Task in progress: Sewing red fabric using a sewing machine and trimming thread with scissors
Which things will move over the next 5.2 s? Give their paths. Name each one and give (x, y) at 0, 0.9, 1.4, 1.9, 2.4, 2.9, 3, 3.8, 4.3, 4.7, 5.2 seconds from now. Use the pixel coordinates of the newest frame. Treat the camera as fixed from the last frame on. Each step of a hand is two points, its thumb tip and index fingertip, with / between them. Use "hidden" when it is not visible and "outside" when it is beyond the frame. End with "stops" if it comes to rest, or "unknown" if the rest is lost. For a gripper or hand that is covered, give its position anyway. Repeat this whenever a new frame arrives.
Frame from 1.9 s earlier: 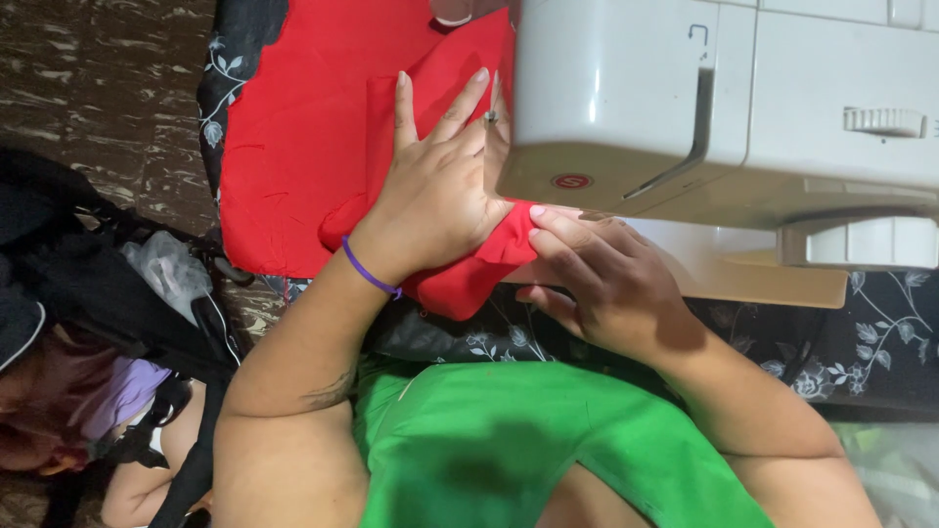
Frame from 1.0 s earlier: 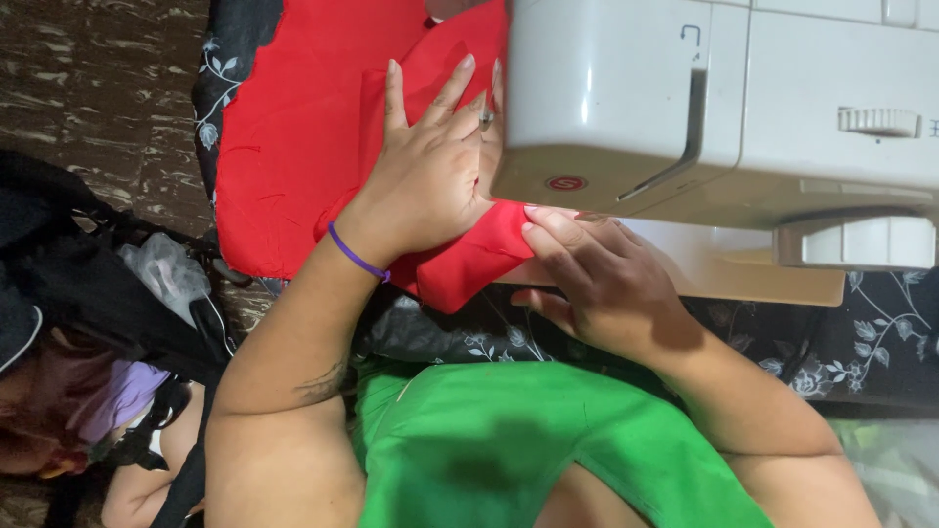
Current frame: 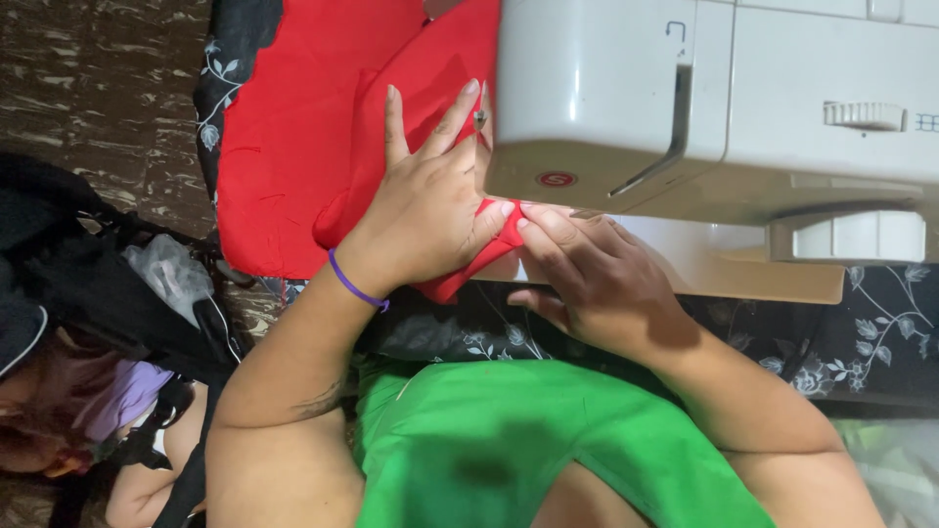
red fabric piece: (425, 95) (423, 143) (431, 177) (418, 134) (415, 109) (414, 107) (412, 105) (437, 87) (417, 105) (422, 155) (427, 178)
left hand: (516, 210)/(477, 161) (492, 264)/(487, 256) (526, 347)/(520, 328) (520, 228)/(523, 214) (494, 215)/(459, 220) (492, 210)/(456, 216) (491, 208)/(457, 214) (481, 199)/(490, 186) (484, 241)/(491, 189) (501, 337)/(524, 224) (542, 288)/(547, 257)
right hand: (509, 296)/(516, 225) (527, 291)/(549, 250) (528, 304)/(513, 285) (517, 294)/(497, 277) (488, 290)/(489, 256) (480, 295)/(480, 254) (479, 296)/(479, 253) (472, 306)/(471, 243) (601, 205)/(598, 198) (592, 196)/(615, 168) (597, 196)/(606, 200)

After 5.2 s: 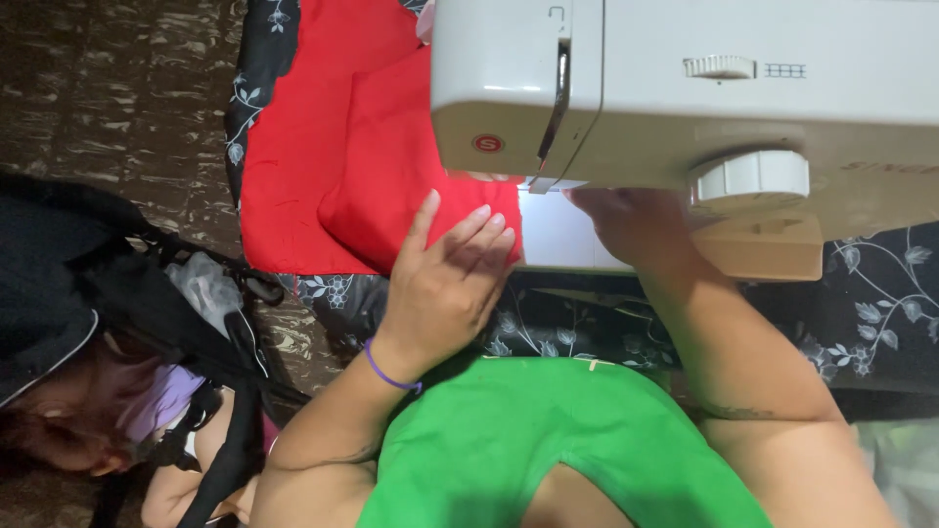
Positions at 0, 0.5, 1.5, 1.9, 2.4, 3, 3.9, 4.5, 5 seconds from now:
left hand: (516, 265)/(517, 235) (496, 248)/(496, 218) (483, 249)/(477, 205) (486, 248)/(478, 205) (475, 242)/(467, 196) (486, 241)/(478, 195) (527, 249)/(522, 227) (534, 257)/(515, 222) (526, 252)/(514, 215)
right hand: (574, 187)/(585, 192) (570, 194)/(582, 208) (582, 204)/(589, 208) (580, 197)/(586, 205) (584, 204)/(587, 210) (578, 196)/(587, 210) (542, 198)/(557, 197) (538, 206)/(550, 197) (539, 208)/(549, 200)

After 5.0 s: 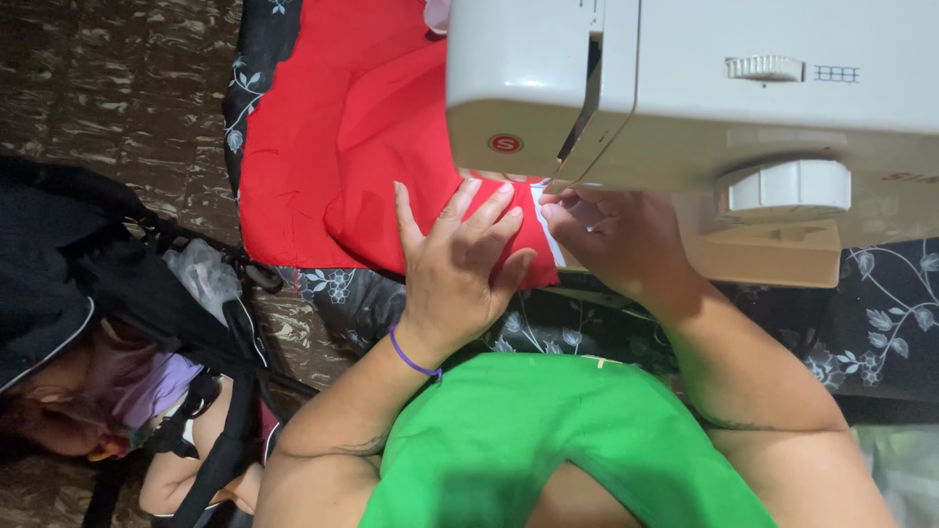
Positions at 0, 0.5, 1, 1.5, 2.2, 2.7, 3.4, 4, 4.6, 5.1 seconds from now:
red fabric piece: (414, 158) (414, 151) (413, 147) (414, 142) (413, 137) (413, 132) (413, 119) (412, 114) (413, 109) (409, 107)
left hand: (533, 253)/(521, 214) (510, 236)/(518, 209) (506, 232)/(516, 203) (503, 229)/(512, 197) (500, 224)/(489, 190) (497, 221)/(491, 180) (493, 209)/(480, 144) (487, 200)/(485, 132) (485, 191)/(486, 127) (483, 185)/(491, 124)
right hand: (547, 207)/(557, 199) (529, 230)/(549, 232) (530, 240)/(555, 243) (526, 247)/(559, 236) (526, 253)/(558, 238) (514, 248)/(558, 238) (511, 243)/(525, 230) (506, 255)/(509, 241) (506, 255)/(509, 231) (506, 256)/(511, 227)

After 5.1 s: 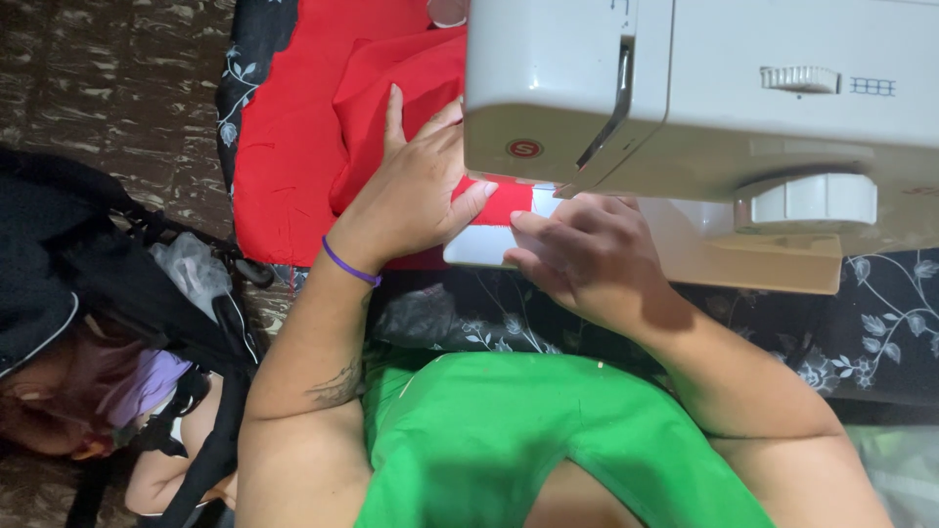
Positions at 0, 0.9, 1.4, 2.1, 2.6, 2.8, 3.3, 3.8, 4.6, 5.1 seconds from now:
left hand: (490, 184)/(498, 121) (473, 176)/(473, 155) (497, 209)/(507, 195) (498, 210)/(493, 201) (498, 210)/(493, 199) (500, 211)/(492, 200) (501, 206)/(488, 198) (497, 207)/(484, 198) (497, 206)/(473, 195) (496, 206)/(485, 193)
right hand: (512, 258)/(518, 228) (511, 252)/(520, 215) (514, 250)/(524, 209) (511, 249)/(522, 198) (510, 250)/(521, 195) (511, 250)/(524, 201) (509, 252)/(523, 208) (592, 303)/(609, 260) (763, 249)/(778, 250) (760, 247)/(794, 250)

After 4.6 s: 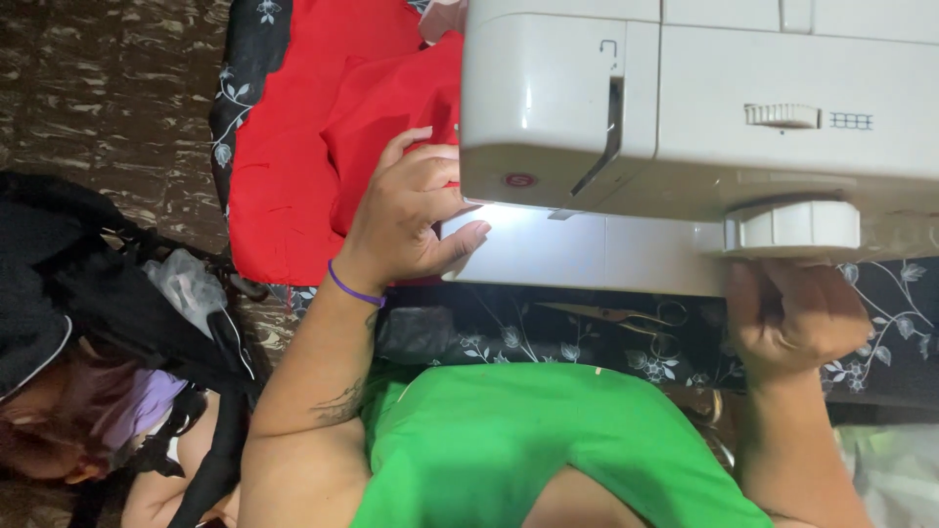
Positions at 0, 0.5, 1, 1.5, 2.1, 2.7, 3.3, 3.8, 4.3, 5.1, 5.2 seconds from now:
red fabric piece: (396, 117) (393, 116) (396, 124) (397, 145) (420, 261) (457, 308) (384, 242) (382, 236) (397, 270) (401, 303) (401, 307)
metal scissors: (619, 315) (619, 315) (619, 315) (619, 315) (619, 315) (619, 315) (619, 315) (619, 315) (619, 315) (631, 358) (634, 368)
left hand: (490, 225)/(466, 214) (489, 225)/(478, 212) (421, 225)/(421, 151) (421, 227)/(422, 178) (456, 390)/(462, 375) (462, 231)/(475, 214) (508, 208)/(484, 212) (500, 209)/(483, 214) (460, 329)/(459, 329) (469, 374)/(470, 365) (471, 373)/(468, 363)
right hand: (751, 260)/(765, 261) (748, 258)/(781, 261) (625, 267)/(659, 245) (594, 181)/(595, 176) (603, 180)/(625, 215) (825, 271)/(895, 242) unknown

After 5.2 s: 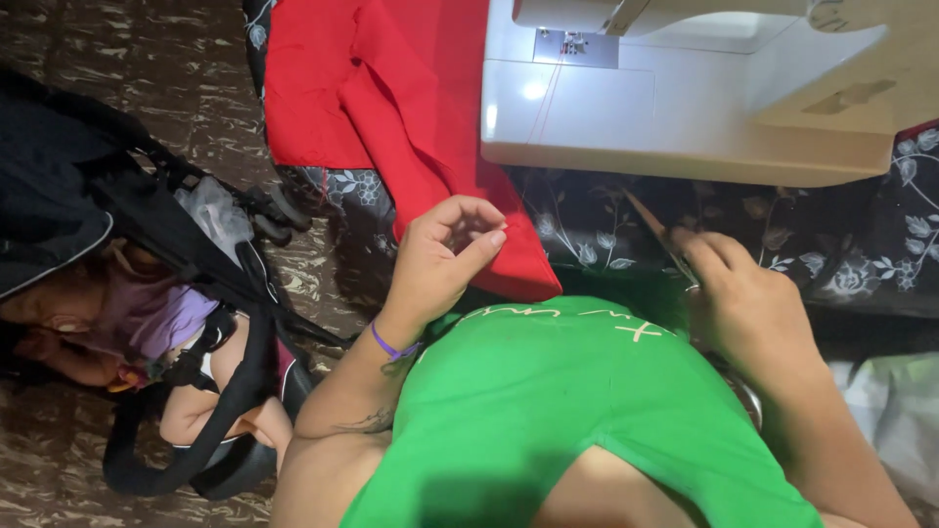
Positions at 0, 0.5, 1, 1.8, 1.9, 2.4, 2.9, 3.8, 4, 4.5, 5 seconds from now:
red fabric piece: (433, 154) (433, 158) (427, 161) (425, 164) (424, 164) (395, 196) (439, 195) (354, 84) (362, 111) (352, 112) (372, 101)
metal scissors: (668, 245) (599, 280) (556, 265) (606, 264) (618, 255) (649, 223) (650, 218) (650, 218) (650, 218) hidden hidden
left hand: (502, 234)/(499, 223) (500, 230)/(490, 210) (506, 233)/(495, 217) (496, 253)/(485, 240) (494, 260)/(482, 251) (424, 317)/(423, 322) (335, 147)/(343, 114) (184, 113)/(167, 116) (241, 177)/(226, 170) (351, 240)/(306, 175) (380, 243)/(407, 203)
right hand: (706, 299)/(682, 238) (607, 358)/(605, 285) (563, 341)/(560, 280) (598, 330)/(612, 269) (619, 317)/(632, 252) (681, 282)/(674, 214) (450, 326)/(463, 303) (410, 205)/(387, 177) (406, 275)/(391, 224) (406, 64)/(404, 61) (429, 6)/outside

